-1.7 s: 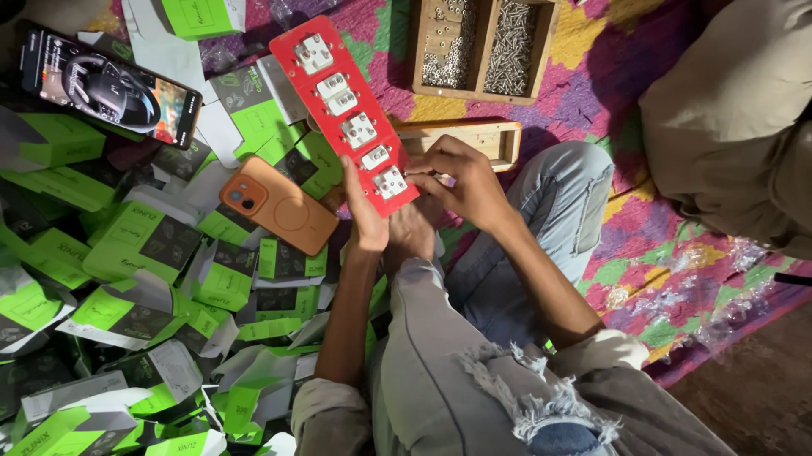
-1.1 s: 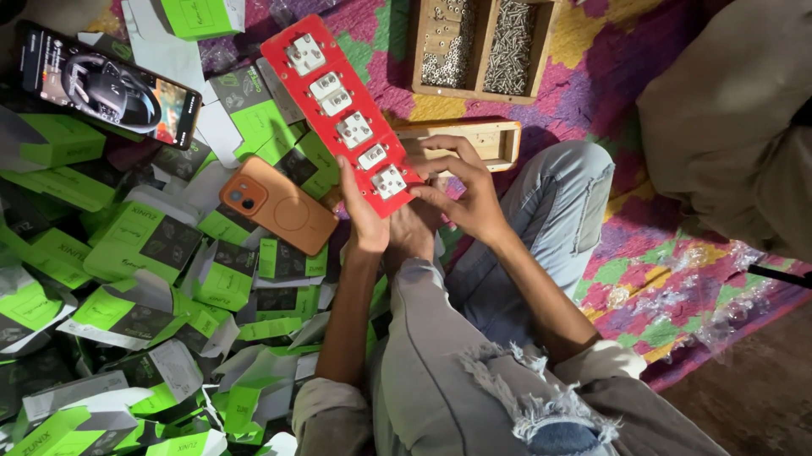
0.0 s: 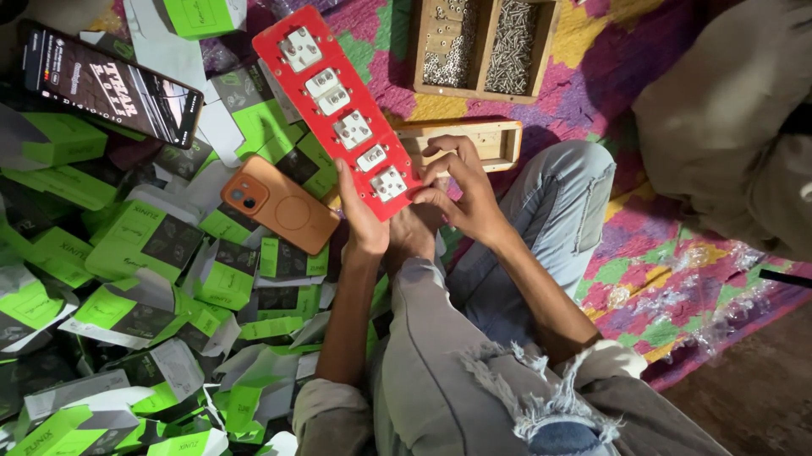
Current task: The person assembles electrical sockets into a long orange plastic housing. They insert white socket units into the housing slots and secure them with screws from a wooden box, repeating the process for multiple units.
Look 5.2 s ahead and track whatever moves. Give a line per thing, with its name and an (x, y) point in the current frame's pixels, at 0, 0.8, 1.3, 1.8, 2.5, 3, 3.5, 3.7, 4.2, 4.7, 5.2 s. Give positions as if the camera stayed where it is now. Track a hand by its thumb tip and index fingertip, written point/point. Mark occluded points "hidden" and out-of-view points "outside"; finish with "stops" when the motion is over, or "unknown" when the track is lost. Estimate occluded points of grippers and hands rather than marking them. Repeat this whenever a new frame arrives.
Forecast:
red switchboard panel with white sockets: (336, 114) (322, 122) (410, 163) (385, 152) (322, 206) (353, 196) (356, 168) (360, 164) (373, 159) (389, 160) (396, 111)
wooden switchboard base box: (453, 146) (453, 146) (453, 146) (453, 146) (453, 146) (453, 146) (453, 146) (453, 146) (453, 146) (406, 125) (485, 51)
left hand: (331, 162)/(360, 133) (319, 180)/(353, 152) (372, 182)/(313, 164) (325, 216)/(271, 141) (325, 181)/(311, 152) (464, 195)/(460, 149) (422, 183)/(422, 127) (342, 203)/(291, 109) (297, 199)/(267, 129) (317, 194)/(293, 132) (315, 139)/(298, 43)
right hand: (416, 198)/(427, 178) (402, 218)/(405, 197) (564, 170)/(474, 111) (497, 142)/(463, 128) (372, 241)/(402, 166) (502, 213)/(427, 197) (443, 206)/(429, 191) (421, 205)/(442, 176) (423, 194)/(433, 109) (451, 186)/(446, 110) (460, 177)/(471, 100)

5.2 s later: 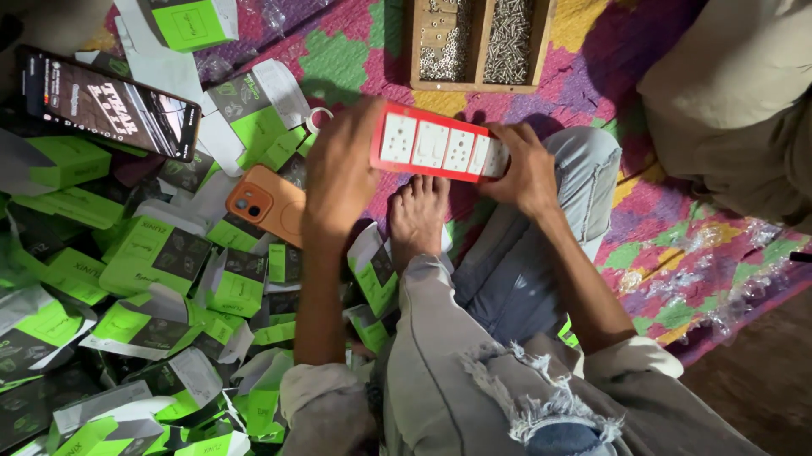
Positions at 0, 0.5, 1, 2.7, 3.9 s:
red switchboard panel with white sockets: (443, 146) outside hidden hidden hidden
wooden switchboard base box: (496, 85) outside hidden hidden hidden
left hand: (382, 170)/(379, 106) (407, 96)/(374, 56) outside outside (453, 69)/(456, 23)
right hand: (490, 194)/(500, 133) outside (296, 46)/(304, 23) unknown

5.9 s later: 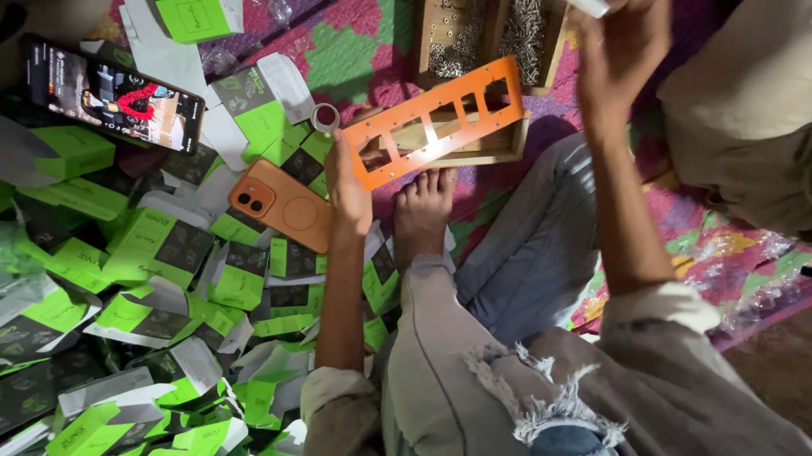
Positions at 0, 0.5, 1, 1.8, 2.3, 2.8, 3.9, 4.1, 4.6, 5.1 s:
orange slotted plastic panel: (434, 123) (473, 115) (477, 132) (468, 148) (463, 152) (474, 149) (469, 148) (470, 145) (466, 152) (469, 159)
white socket unit: (589, 6) (446, 158) (433, 194) (409, 174) (412, 177) (426, 176) (423, 182) (424, 181) (430, 183) (405, 159)
left hand: (332, 135)/(363, 124) (361, 150)/(402, 131) (370, 157)/(408, 138) (415, 164)/(414, 139) (417, 173)/(414, 145) (435, 170)/(430, 139) (433, 177)/(423, 142) (432, 179)/(422, 143) (438, 186)/(432, 148) (418, 179)/(380, 125)
right hand: (567, 12)/(603, 3) (471, 169)/(470, 155) (453, 187)/(446, 168) (536, 46)/(536, 17) (537, 34)/(527, 25) (504, 118)/(501, 112) (437, 172)/(431, 164) (436, 172)/(433, 165) (440, 170)/(446, 136) (448, 137)/(457, 134)

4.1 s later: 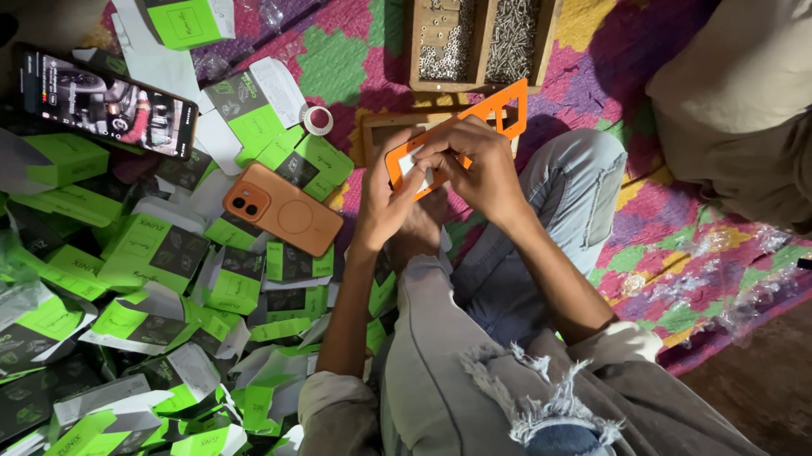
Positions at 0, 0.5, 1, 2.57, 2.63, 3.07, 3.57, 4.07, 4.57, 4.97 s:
orange slotted plastic panel: (459, 132) (454, 138) (457, 144) (214, 104) (217, 98) (224, 100) (225, 96) (255, 100) (271, 88) (281, 87)
white socket unit: (415, 170) (420, 171) (394, 146) (322, 174) (326, 171) (331, 175) (332, 177) (355, 180) (370, 178) (377, 183)
left hand: (422, 168)/(411, 132) (428, 174)/(421, 135) (407, 165)/(368, 111) (253, 187)/(307, 132) (255, 184)/(312, 129) (258, 187)/(313, 132) (264, 188)/(291, 134) (288, 190)/(313, 139) (304, 186)/(334, 141) (310, 185)/(340, 138)
right hand: (425, 159)/(422, 151) (430, 156)/(434, 122) (436, 123)/(445, 120) unknown

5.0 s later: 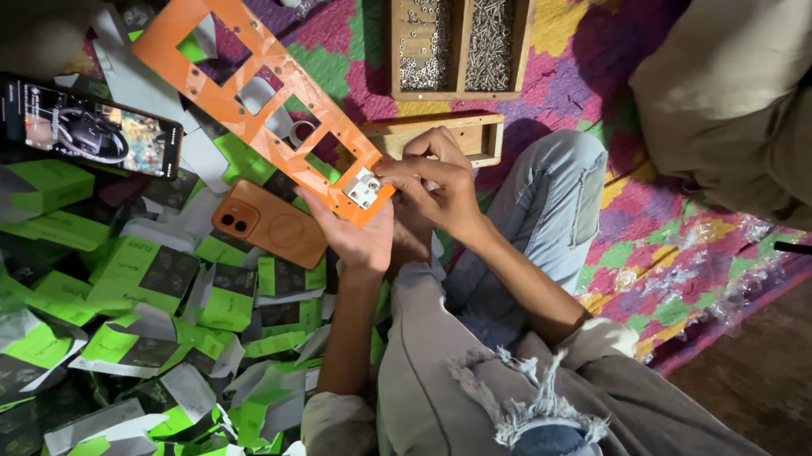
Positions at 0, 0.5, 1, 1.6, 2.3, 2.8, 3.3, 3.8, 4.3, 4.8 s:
orange slotted plastic panel: (264, 101) (271, 104) (271, 101) hidden hidden hidden hidden hidden hidden (340, 91)
white socket unit: (363, 189) (366, 189) (364, 190) (391, 192) (384, 201) (384, 191) (392, 192) (392, 196) (384, 205) (375, 189)
left hand: (297, 194)/(324, 147) (300, 193)/(335, 147) (300, 193)/(329, 149) (328, 193)/(360, 144) (318, 202)/(342, 153) (319, 189)/(347, 147) (329, 191)/(356, 148) (332, 192)/(359, 152) (330, 209)/(365, 166) (376, 186)/(334, 170)
right hand: (386, 183)/(383, 169) (383, 183)/(382, 167) (386, 184)/(384, 170) (425, 193)/(420, 182) (414, 234)/(415, 200) (411, 226)/(418, 204) (422, 226)/(428, 204) (423, 229)/(427, 196) (409, 237)/(419, 202) (399, 188)/(385, 156)

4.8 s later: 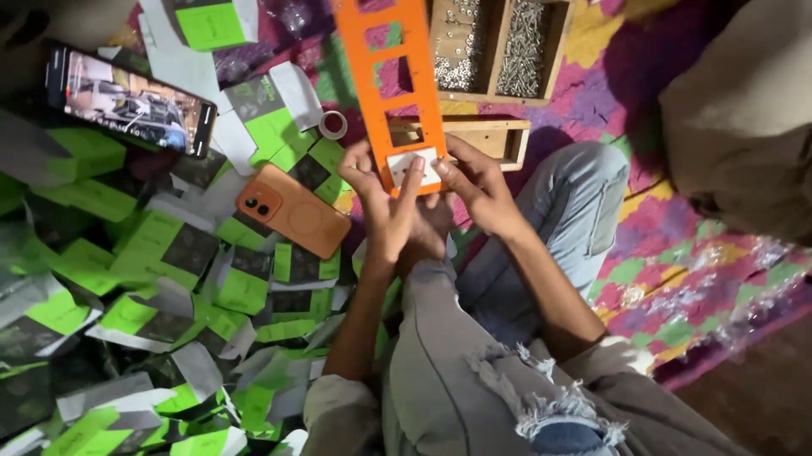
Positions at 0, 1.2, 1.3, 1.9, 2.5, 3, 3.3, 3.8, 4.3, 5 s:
orange slotted plastic panel: (391, 66) (366, 74) (370, 75) (365, 76) (368, 75) (362, 75) (366, 76) (368, 78) (380, 81) (433, 80)
white socket unit: (414, 167) (416, 173) (419, 175) (416, 174) (418, 173) (411, 175) (412, 178) (412, 178) (419, 177) (438, 172)
left hand: (416, 164)/(375, 145) (423, 166)/(408, 147) (425, 168)/(411, 150) (426, 167)/(409, 151) (434, 168)/(419, 154) (422, 167)/(410, 157) (422, 171)/(405, 153) (423, 173)/(402, 153) (429, 172)/(410, 155) (442, 176)/(437, 159)
right hand: (438, 167)/(427, 136) (527, 56)/(526, 52) (538, 62)/(535, 72) (487, 147)/(482, 144) (449, 170)/(452, 164) (432, 172)/(444, 145) (432, 170)/(435, 161) (432, 170)/(435, 160) (436, 168)/(441, 160) (453, 159)/(451, 156)

